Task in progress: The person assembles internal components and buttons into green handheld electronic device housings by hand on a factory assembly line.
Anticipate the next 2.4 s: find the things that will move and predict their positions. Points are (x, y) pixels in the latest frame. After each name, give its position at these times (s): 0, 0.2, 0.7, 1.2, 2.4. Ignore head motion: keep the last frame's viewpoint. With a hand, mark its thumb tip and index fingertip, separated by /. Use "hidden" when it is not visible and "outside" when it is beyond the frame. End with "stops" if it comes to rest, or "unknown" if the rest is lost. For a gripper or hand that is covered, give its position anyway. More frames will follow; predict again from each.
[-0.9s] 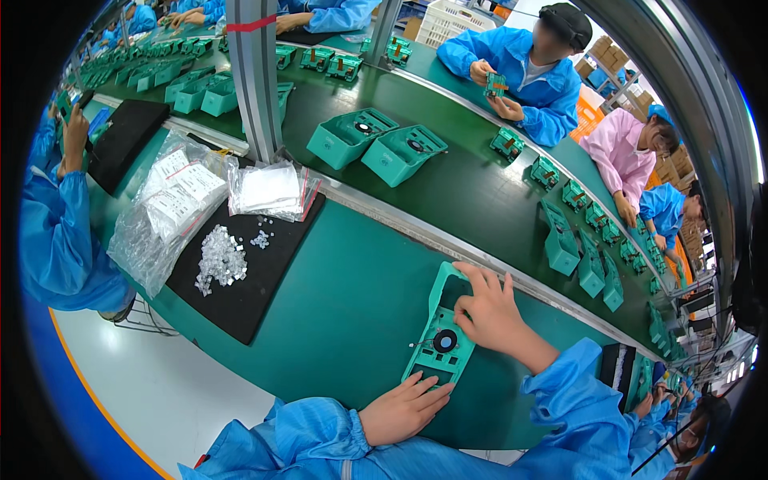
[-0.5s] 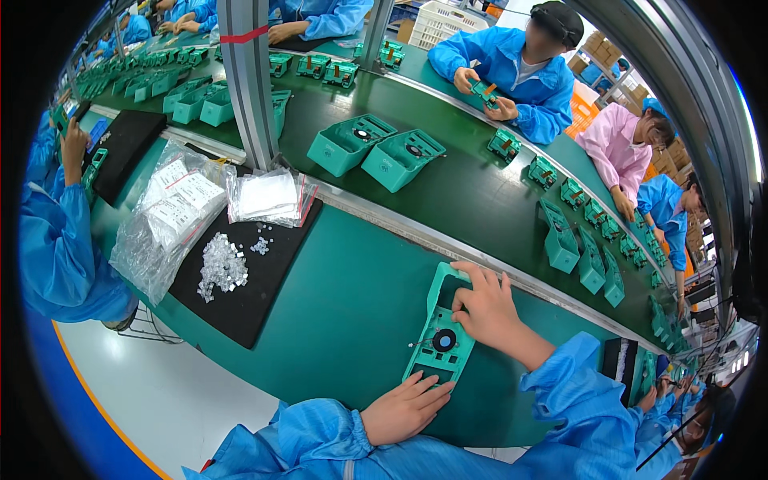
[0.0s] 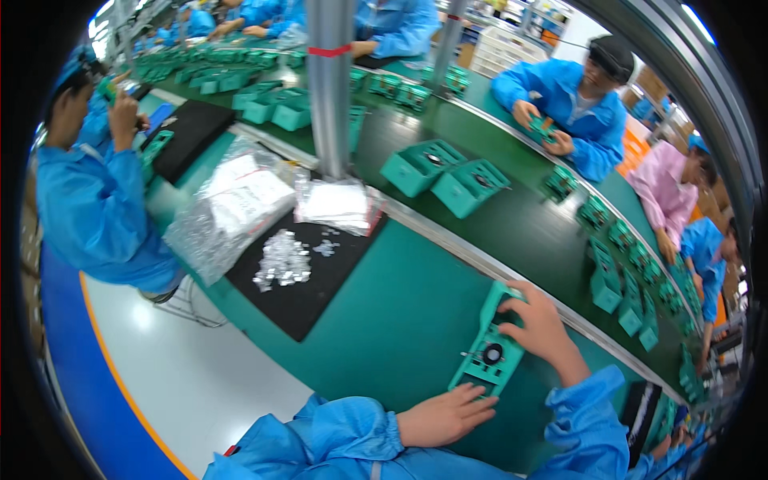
green device housing with black dial: (493, 344) (500, 345) (495, 335) (492, 337) (476, 328)
left hand: (468, 427)/(491, 409) (428, 379)/(442, 364) (324, 266)/(322, 256) (315, 249)/(315, 250) (467, 362)/(477, 360)
right hand: (503, 334)/(504, 314) (511, 333)/(512, 309) (505, 318)/(506, 302) (520, 340)/(522, 332) (499, 288)/(501, 283)

